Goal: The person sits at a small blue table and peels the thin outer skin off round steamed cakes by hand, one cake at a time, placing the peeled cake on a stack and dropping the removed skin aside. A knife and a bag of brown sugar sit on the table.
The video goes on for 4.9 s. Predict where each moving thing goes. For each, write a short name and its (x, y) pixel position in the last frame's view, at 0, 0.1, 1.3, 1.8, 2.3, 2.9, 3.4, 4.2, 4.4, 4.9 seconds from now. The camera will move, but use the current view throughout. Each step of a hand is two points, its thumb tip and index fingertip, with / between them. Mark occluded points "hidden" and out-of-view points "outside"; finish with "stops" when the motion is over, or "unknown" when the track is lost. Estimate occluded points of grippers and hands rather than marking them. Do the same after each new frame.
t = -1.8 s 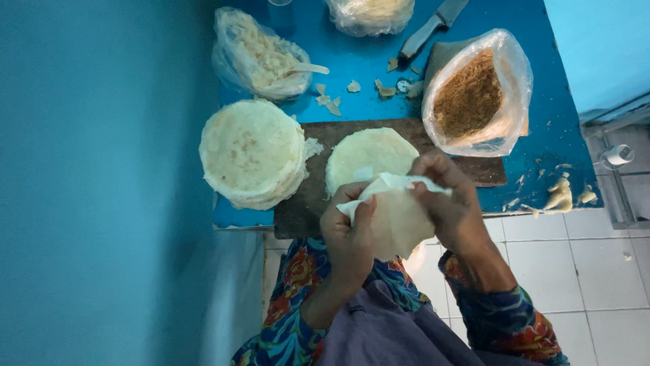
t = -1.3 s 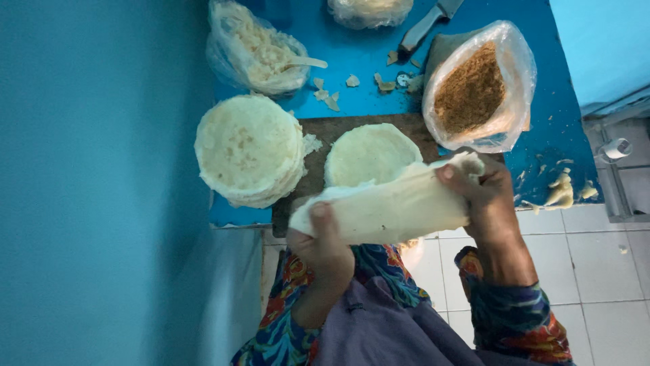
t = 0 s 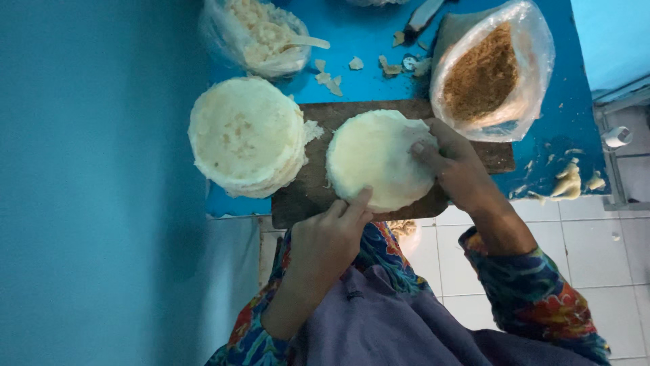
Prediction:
thin round pale wrapper: hidden hidden (412, 172) (386, 156) (375, 156) stops
small bunch of round pale wrappers: hidden hidden hidden hidden hidden (239, 120) (91, 62) (391, 182) (403, 186) (382, 155)
left hand: (371, 215)/(367, 189) (370, 212)/(365, 190) (377, 156)/(376, 136) (353, 193)/(360, 182) (285, 160)/(262, 137) (213, 123)/(208, 121) (8, 79)/(28, 80) (341, 188)/(349, 168) (353, 186)/(363, 195) (363, 195)/(377, 188)
right hand: (413, 146)/(404, 132) (411, 146)/(403, 131) (435, 145)/(433, 140) (408, 187)/(403, 180) (374, 176)/(372, 156) (310, 163)/(289, 127) (309, 164)/(285, 137) (425, 155)/(416, 138) (424, 156)/(418, 142) (382, 200)/(396, 171)

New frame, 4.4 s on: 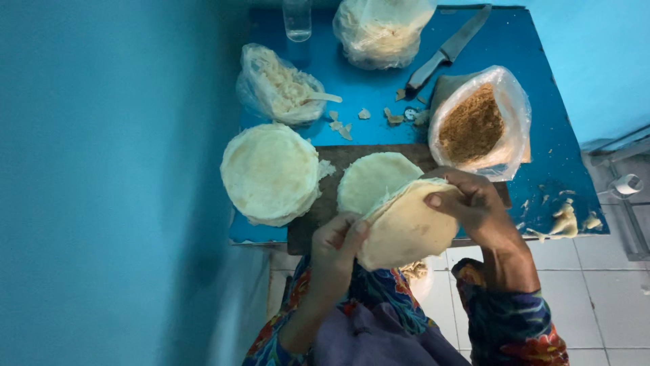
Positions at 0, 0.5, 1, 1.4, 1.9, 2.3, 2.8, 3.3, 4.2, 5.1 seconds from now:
small bunch of round pale wrappers: (408, 224) (388, 194) (388, 207) (383, 200) (381, 203) (381, 207) (375, 210) (385, 218) (389, 231) (267, 228)
thin round pale wrapper: hidden hidden hidden hidden hidden hidden hidden (399, 198) (416, 207) (507, 192)
left hand: (363, 223)/(372, 231) (372, 230)/(385, 224) (370, 235)/(375, 220) (383, 235)/(383, 229) (384, 235)/(379, 221) (388, 239)/(378, 221) (401, 251)/(372, 221) (367, 235)/(377, 220) (370, 233)/(382, 216) (237, 255)/(233, 220)
right hand: (427, 197)/(421, 184) (388, 234)/(400, 208) (403, 227)/(402, 220) (404, 238)/(401, 229) (413, 237)/(404, 229) (404, 228)/(412, 218) (403, 244)/(402, 225) (426, 198)/(425, 180) (406, 207)/(414, 190) (511, 170)/(494, 156)

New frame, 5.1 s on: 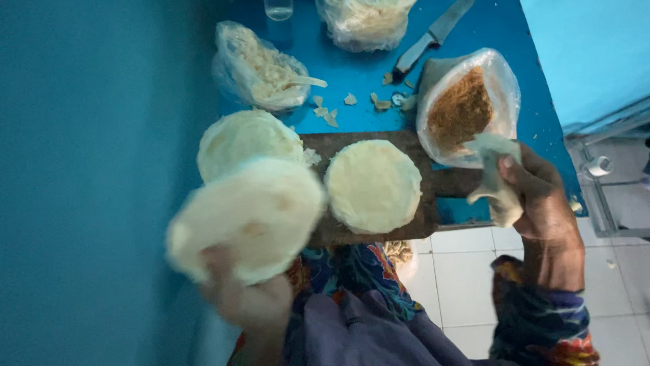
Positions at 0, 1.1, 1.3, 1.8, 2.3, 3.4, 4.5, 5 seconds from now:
small bunch of round pale wrappers: (249, 220) (256, 207) (288, 198) (359, 183) (364, 181) (381, 197) (375, 219) (334, 216)
thin round pale wrapper: (496, 178) (368, 182) (360, 171) stops
thin round pale wrapper: hidden hidden hidden hidden hidden (403, 187) (410, 196) (448, 174)
left hand: (218, 250)/(212, 212) (218, 234)/(227, 206) (250, 214)/(261, 192) (314, 205)/(349, 184) (327, 212)/(366, 186) (375, 222)/(367, 175) (356, 213)/(365, 194) (285, 220)/(297, 206)
right hand: (497, 155)/(480, 141) (412, 190)/(419, 164) (415, 195)/(423, 167) (364, 251)/(366, 227) (378, 231)/(378, 216) (410, 189)/(410, 177) (393, 198)/(406, 174) (469, 146)/(468, 138)

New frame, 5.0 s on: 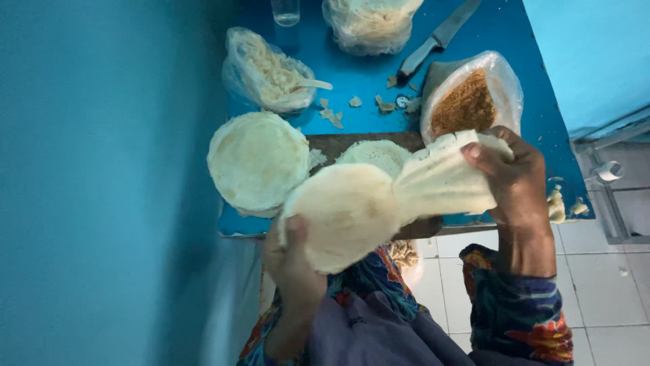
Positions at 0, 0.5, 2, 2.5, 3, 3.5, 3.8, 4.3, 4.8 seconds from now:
small bunch of round pale wrappers: (340, 217) (201, 227) (395, 189) (382, 184) (376, 193) (382, 202) (375, 202) (376, 203) (379, 211)
thin round pale wrapper: (452, 175) (381, 179) (370, 174) stops
thin round pale wrapper: hidden hidden hidden hidden hidden (397, 199) (393, 181) (397, 194) (411, 197)
left hand: (292, 220)/(303, 207) (150, 268)/(154, 228) (361, 236)/(369, 213) (367, 222)/(382, 213) (369, 219)/(384, 204) (374, 218)/(382, 202) (373, 226)/(364, 206) (370, 221)/(376, 211) (370, 225)/(378, 211)
right hand: (473, 147)/(472, 140) (424, 142)/(414, 139) (426, 164)/(424, 140) (392, 246)/(397, 214) (411, 220)/(413, 212) (402, 218)/(404, 197) (410, 207)/(414, 198) (407, 207)/(408, 183) (397, 206)/(406, 184)

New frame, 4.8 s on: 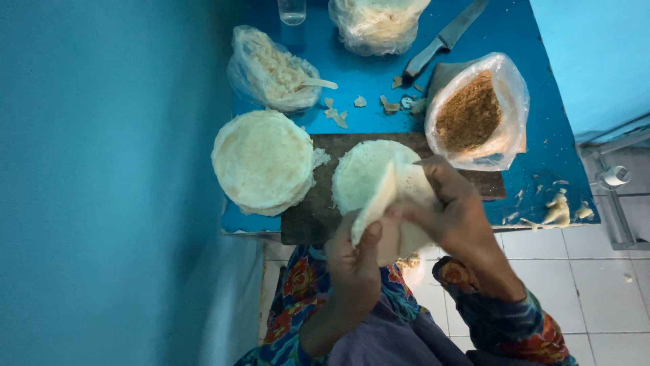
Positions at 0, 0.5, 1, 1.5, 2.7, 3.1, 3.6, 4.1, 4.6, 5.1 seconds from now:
small bunch of round pale wrappers: (382, 211) (378, 206) (379, 209) (373, 210) (381, 214) (381, 214) (373, 220) (217, 235) (238, 228) (327, 301)
thin round pale wrapper: (414, 198) (409, 186) (411, 188) (407, 191) (407, 190) (428, 199) (437, 203) (466, 183) (384, 184) (384, 186)
left hand: (373, 225)/(380, 211) (369, 221)/(374, 209) (372, 221)/(380, 208) (367, 217)/(375, 207) (369, 219)/(378, 213) (361, 221)/(368, 210) (341, 235)/(348, 226) (226, 258)/(203, 239) (225, 263)/(210, 245) (350, 248)/(352, 213)
right hand: (400, 207)/(410, 185) (393, 220)/(397, 189) (398, 222)/(402, 200) (397, 227)/(412, 188) (407, 211)/(411, 201) (407, 199)/(418, 163) (435, 176)/(444, 173) (474, 153)/(466, 143) (413, 176)/(411, 155) (420, 186)/(422, 159)

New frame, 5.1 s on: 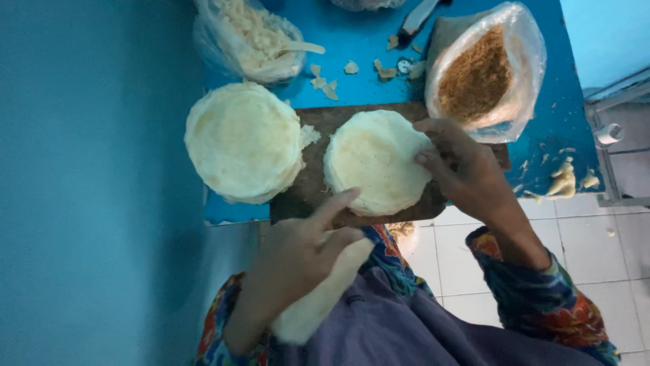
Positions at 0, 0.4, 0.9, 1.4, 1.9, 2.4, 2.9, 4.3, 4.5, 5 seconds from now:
small bunch of round pale wrappers: (323, 287) (349, 246) (345, 259) (374, 141) (369, 141) (362, 137) (345, 134) (410, 187) (405, 185) (392, 181)
thin round pale wrapper: (379, 161) (382, 162) (360, 141) stops
left hand: (345, 230)/(346, 192) (358, 213)/(349, 199) (360, 218)/(350, 213) (340, 117)/(366, 104) (305, 136)/(345, 106) (299, 133)/(335, 103) (285, 135)/(322, 105) (392, 194)/(396, 150) (396, 177)/(399, 150) (368, 170)/(375, 144)
right hand: (418, 158)/(420, 129) (422, 153)/(421, 125) (419, 169)/(421, 141) (393, 215)/(381, 188) (391, 212)/(383, 195) (385, 209)/(383, 190) (426, 180)/(422, 162) (415, 145)/(421, 130) (403, 161)/(416, 133) (420, 135)/(423, 131)

